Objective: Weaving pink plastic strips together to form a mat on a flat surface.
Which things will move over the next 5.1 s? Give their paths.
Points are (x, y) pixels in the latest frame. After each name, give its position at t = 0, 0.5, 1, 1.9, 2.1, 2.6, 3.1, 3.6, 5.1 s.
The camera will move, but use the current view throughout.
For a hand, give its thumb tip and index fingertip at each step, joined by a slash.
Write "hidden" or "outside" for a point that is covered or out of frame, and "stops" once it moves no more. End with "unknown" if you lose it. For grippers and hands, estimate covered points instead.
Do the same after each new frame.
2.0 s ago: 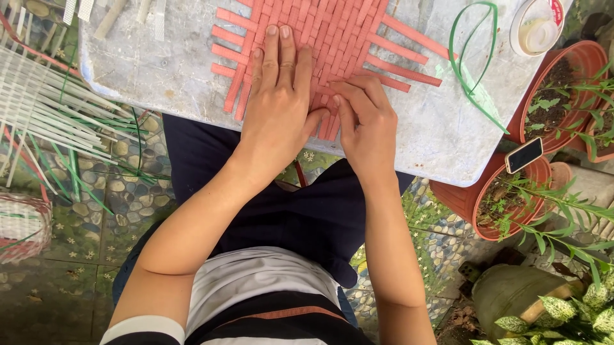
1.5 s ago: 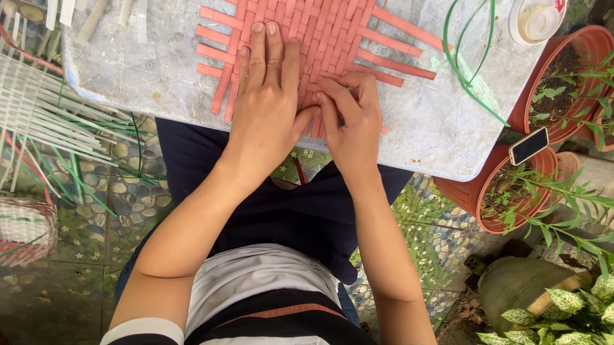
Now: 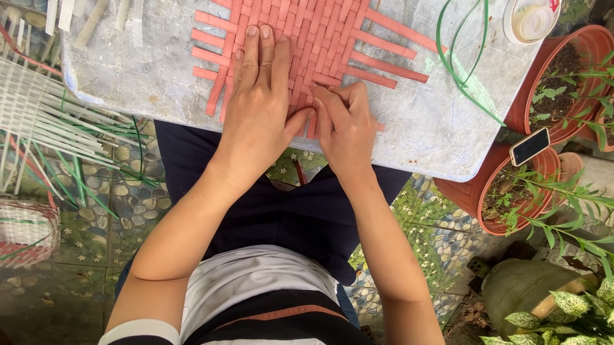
pink woven plastic strip mat: (296, 48) (296, 47) (297, 45) (294, 38) (292, 36) (295, 40) (297, 39) (296, 42) (290, 44)
left hand: (306, 110)/(283, 44) (280, 91)/(278, 35) (287, 86)/(284, 32) (273, 76)/(275, 30) (277, 76)/(275, 30) (262, 77)/(275, 53) (263, 64)/(283, 72) (277, 66)/(284, 79) (271, 64)/(298, 83)

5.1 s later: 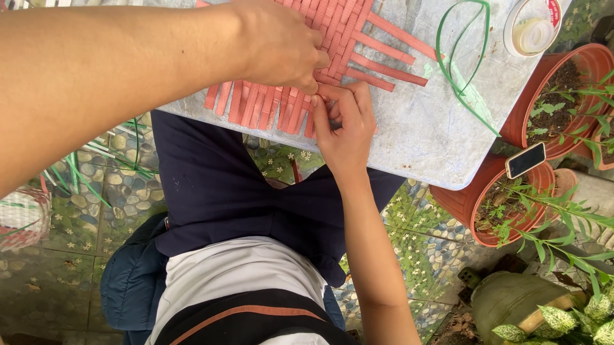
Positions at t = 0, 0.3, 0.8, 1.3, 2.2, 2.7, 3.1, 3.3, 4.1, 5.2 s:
pink woven plastic strip mat: (296, 48) (296, 49) (297, 48) (297, 47) (296, 41) (296, 38) (295, 42) (290, 53) (299, 72) (309, 63)
left hand: (275, 67)/(301, 87) (275, 66)/(303, 89) (279, 46)/(278, 59) (284, 60)/(285, 66) (284, 51)/(285, 59) (279, 46)/(283, 54) (278, 59)/(295, 50) (266, 124)/(276, 75) (279, 189)/(262, 138) (331, 140)/(319, 132)
right hand: (316, 97)/(319, 92) (313, 97)/(316, 93) (321, 97)/(324, 94) (317, 98)/(317, 94) (330, 95)/(330, 87) (328, 95)/(327, 87) (369, 112)/(373, 100) (400, 137)/(422, 125) (359, 172)/(362, 159) (350, 150)/(336, 127)

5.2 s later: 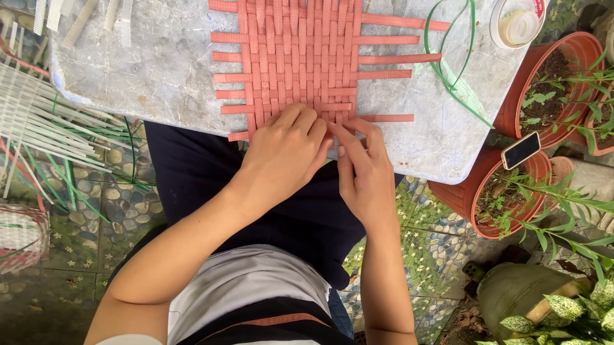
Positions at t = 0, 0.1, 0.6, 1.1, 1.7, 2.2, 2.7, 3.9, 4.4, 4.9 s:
left hand: (326, 138)/(314, 132) (323, 132)/(314, 133) (317, 106)/(321, 105) (320, 91)/(314, 57) (314, 78)/(316, 76) (318, 87)/(326, 89) (316, 95)/(334, 85) (304, 111)/(324, 86) (293, 131)/(307, 117) (297, 115)/(308, 120)
right hand: (344, 146)/(329, 125) (339, 139)/(325, 117) (340, 131)/(338, 96) (322, 147)/(327, 105) (322, 129)/(327, 96) (324, 138)/(331, 99) (320, 137)/(331, 102) (308, 161)/(320, 136) (310, 156)/(324, 129) (310, 154)/(320, 128)

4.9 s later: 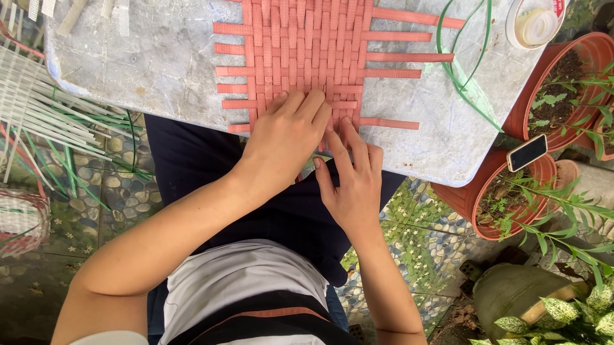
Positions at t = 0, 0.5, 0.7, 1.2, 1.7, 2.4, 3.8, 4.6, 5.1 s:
left hand: (303, 114)/(314, 119) (308, 116)/(314, 123) (310, 115)/(315, 121) (310, 115)/(316, 115) (311, 118)/(321, 114) (347, 137)/(356, 99) (330, 175)/(343, 128) (326, 174)/(341, 131) (324, 178)/(342, 133)
right hand: (315, 154)/(326, 128) (314, 156)/(326, 134) (311, 158)/(324, 130) (310, 164)/(346, 121) (310, 169)/(341, 124) (419, 137)/(449, 123) (366, 137)/(368, 119) (354, 141)/(352, 124) (348, 146)/(344, 120)

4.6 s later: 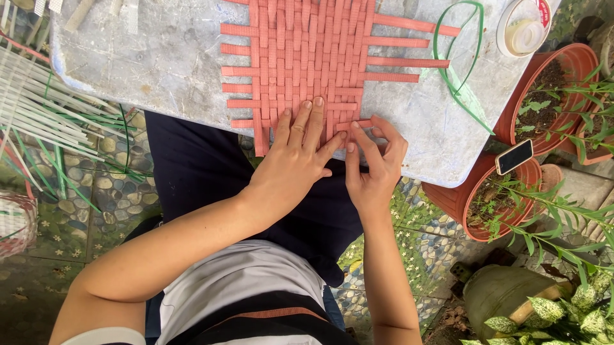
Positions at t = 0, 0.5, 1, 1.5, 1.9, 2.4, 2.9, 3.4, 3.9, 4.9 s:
left hand: (325, 172)/(340, 130) (323, 176)/(341, 132) (327, 174)/(340, 131) (329, 171)/(338, 129) (328, 171)/(339, 128) (325, 173)/(341, 133) (324, 171)/(330, 134) (324, 177)/(328, 125) (326, 170)/(324, 124) (321, 175)/(321, 130)
right hand: (353, 139)/(351, 122) (347, 143)/(344, 119) (371, 125)/(386, 110) (389, 115)/(399, 113) (382, 116)/(413, 105) (450, 133)/(451, 121) (424, 95)/(416, 84) (367, 96)/(357, 87) (354, 82)/(365, 93) (349, 82)/(367, 96)

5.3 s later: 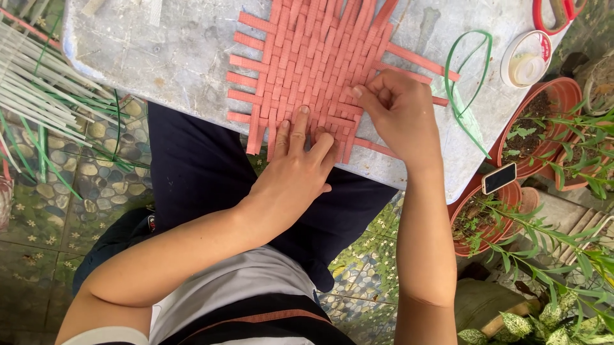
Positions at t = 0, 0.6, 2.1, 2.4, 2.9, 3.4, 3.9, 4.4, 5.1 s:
right hand: (359, 91)/(367, 103) (348, 90)/(360, 99) (346, 86)/(358, 94) (344, 84)/(356, 89) (346, 81)/(356, 90) (348, 86)/(354, 88) (348, 100)/(348, 86) stops

